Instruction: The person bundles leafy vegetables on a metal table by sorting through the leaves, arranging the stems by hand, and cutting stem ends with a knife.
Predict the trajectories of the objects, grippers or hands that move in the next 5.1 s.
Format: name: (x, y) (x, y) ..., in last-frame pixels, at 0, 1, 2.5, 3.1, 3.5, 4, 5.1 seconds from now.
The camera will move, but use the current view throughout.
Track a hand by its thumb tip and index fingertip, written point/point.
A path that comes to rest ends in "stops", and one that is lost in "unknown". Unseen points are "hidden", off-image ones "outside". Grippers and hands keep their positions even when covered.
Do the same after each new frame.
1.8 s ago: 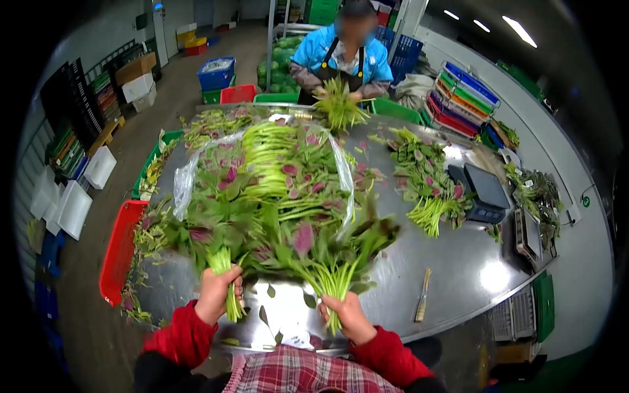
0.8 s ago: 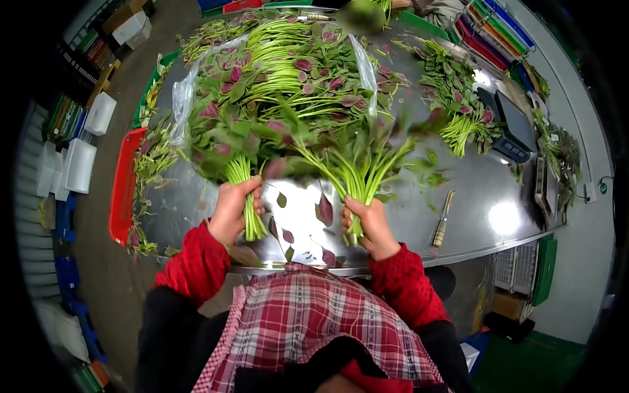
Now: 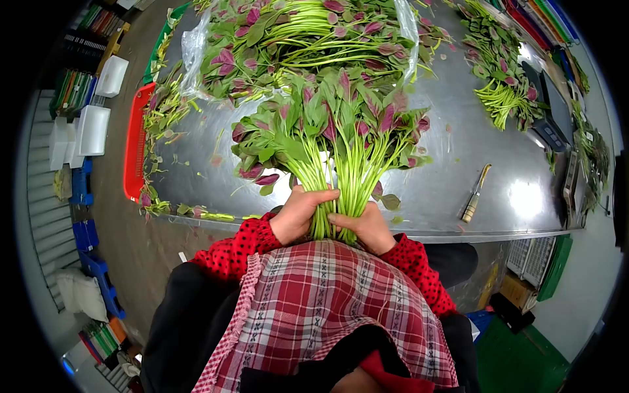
bunch of green and purple amaranth: (344, 157) (335, 154) (333, 148) (331, 152) (337, 147) (339, 146) (398, 75)
left hand: (335, 189)/(338, 181) (304, 180)/(295, 175) (302, 214)/(308, 205) (307, 168)/(300, 155) (318, 167)/(310, 162) (297, 231)/(298, 229) (390, 187)/(385, 138)
right hand: (333, 215)/(334, 211) (324, 225)/(323, 214) (325, 220)/(326, 206) (320, 229)/(321, 217) (322, 226)/(323, 213) (338, 216)/(337, 200) (411, 110)/(400, 113)

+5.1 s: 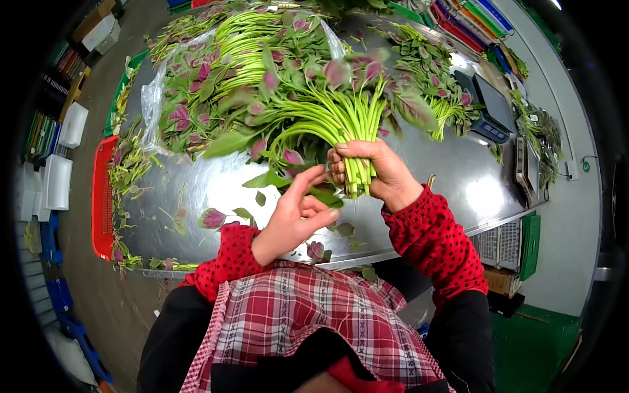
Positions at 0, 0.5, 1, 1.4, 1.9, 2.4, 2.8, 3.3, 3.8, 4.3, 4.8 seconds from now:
bunch of green and purple amaranth: (329, 118) (496, 83) (428, 182) (548, 73) (472, 121) (468, 99) stops
left hand: (335, 213)/(326, 174) (347, 259)/(345, 261) (320, 265)/(321, 256) (331, 239)/(326, 234) (326, 215)/(319, 218) (326, 218)/(320, 223) (324, 221)/(319, 225) (325, 219)/(317, 226) (326, 217)/(319, 224) (328, 217)/(320, 225) (332, 212)/(323, 220)
right hand: (342, 146)/(334, 150) (378, 169)/(374, 152) (418, 235)/(412, 225) (520, 98)/(521, 99) (448, 140)/(450, 144) (433, 110)/(436, 109) (392, 99)/(393, 98) (407, 105)/(413, 105) (412, 81)/(412, 86) (410, 86)/(413, 84) (464, 102)/(467, 103)

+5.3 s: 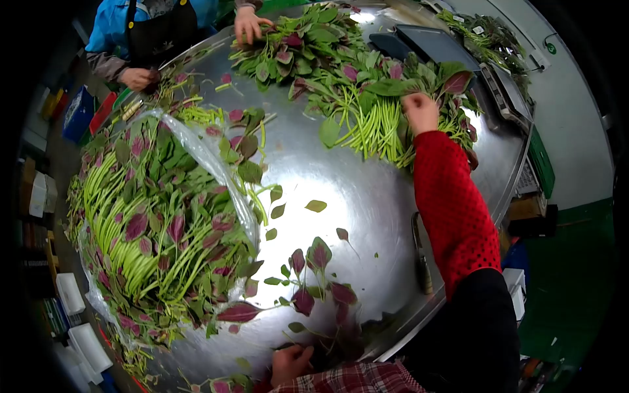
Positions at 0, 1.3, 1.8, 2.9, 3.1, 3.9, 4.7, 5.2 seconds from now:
thin handful of amaranth stalks: hidden hidden hidden (188, 309) (183, 294) (211, 277) (234, 316) (310, 272)
left hand: (312, 349)/(309, 359) (347, 297)/(336, 278) (205, 387)/(193, 384) (191, 376)/(174, 369) (182, 315)/(153, 302) (212, 322)/(202, 317) (257, 384)/(248, 368) (120, 222)/(98, 190)
right hand: (404, 102)/(407, 103) (381, 313)/(386, 308) (299, 245)/(297, 226) (295, 344)/(296, 340) (267, 374)/(268, 368) (199, 306)/(194, 303) (237, 386)/(231, 376) (275, 299)/(274, 306)

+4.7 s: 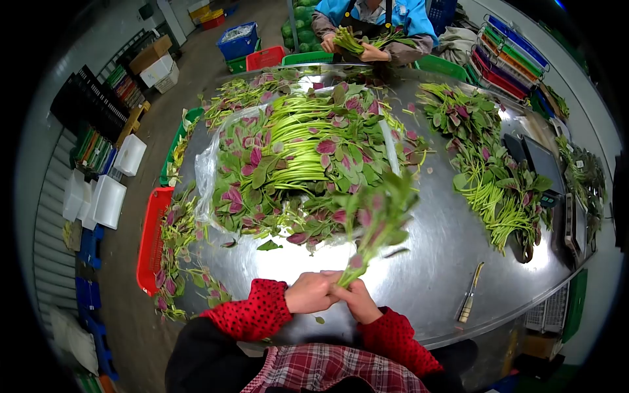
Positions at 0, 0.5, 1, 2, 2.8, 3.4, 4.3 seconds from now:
thick bunch of green and purple amaranth: (305, 110) (305, 110) (330, 104) (333, 107) (360, 97) (367, 119) (407, 256)
thin handful of amaranth stalks: (371, 236) (412, 252) (410, 251) (411, 249) (412, 250) (415, 193) hidden
left hand: (339, 296)/(344, 279) (313, 134)/(307, 103) (317, 138)/(315, 116) (319, 136)/(322, 114) (331, 119)/(329, 97) (350, 129)/(340, 119) (399, 251)/(406, 247)
right hand: (331, 284)/(322, 279) (380, 254)/(374, 260) (380, 253)/(372, 258) (377, 254)/(371, 258) (377, 254)/(371, 258) (384, 196)/(374, 202) (378, 277)/(389, 253)

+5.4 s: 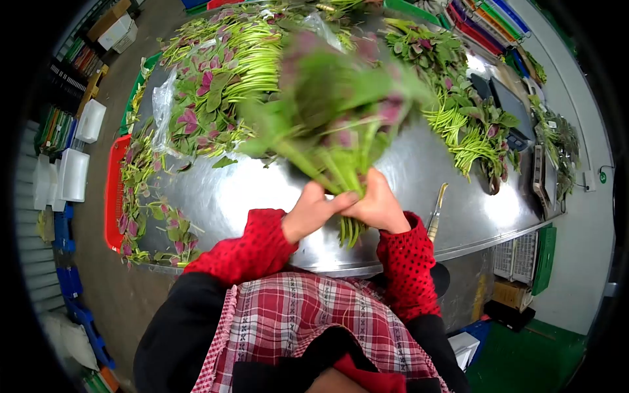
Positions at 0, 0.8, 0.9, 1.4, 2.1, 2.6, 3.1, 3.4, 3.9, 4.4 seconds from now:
thick bunch of green and purple amaranth: (339, 138) (252, 206) (256, 205) (252, 204) (232, 200) (215, 197) (217, 201) (216, 201) (221, 191) (252, 232)
curved knife with wooden handle: (436, 213) (436, 213) (437, 211) (433, 214) (411, 203) (290, 203) (296, 216) (296, 215) (311, 230) (282, 197)
left hand: (350, 193)/(353, 178) (294, 233)/(286, 206) (306, 208)/(296, 186) (282, 221)/(270, 206) (259, 213)/(260, 202) (248, 207)/(250, 197) (251, 207)/(253, 200) (253, 210)/(254, 202) (242, 200)/(242, 187) (272, 227)/(276, 213)
right hand: (337, 204)/(338, 173) (405, 201)/(417, 189) (424, 214)/(437, 208) (424, 222)/(434, 221) (400, 221)/(408, 216) (290, 206)/(294, 202) (295, 218)/(304, 219) (297, 220)/(305, 221) (300, 234)/(309, 230) (271, 210)/(281, 199)

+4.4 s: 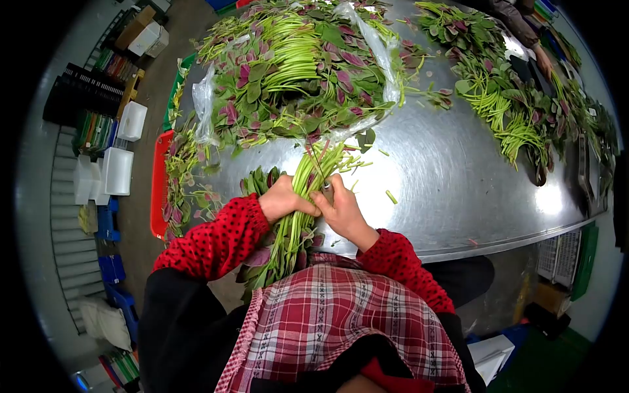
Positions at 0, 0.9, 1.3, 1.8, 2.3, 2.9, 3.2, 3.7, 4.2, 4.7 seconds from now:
thick bunch of green and purple amaranth: (293, 216) (281, 220) (278, 220) (471, 149) (230, 167) (337, 176) (256, 157) (364, 200) (360, 195) (357, 203)
curved knife with wooden handle: (324, 182) (348, 162) (319, 223) (484, 220) (467, 206) stops
left hand: (314, 211)/(319, 198) (300, 217)/(309, 198) (270, 216)/(289, 179) (466, 133)/(467, 118) (226, 171)/(233, 151) (317, 162)/(327, 140) (265, 176)/(290, 141) (359, 157)/(345, 141) (355, 207)/(355, 201) (355, 214)/(360, 214)
right hand: (313, 194)/(324, 184) (337, 166)/(345, 165) (316, 229)/(322, 228) (477, 217)/(482, 221) (445, 194)/(460, 184) (385, 231)/(388, 229) (356, 200)/(367, 163) (364, 207)/(363, 204) (351, 218)/(354, 201) (361, 210)/(358, 207)

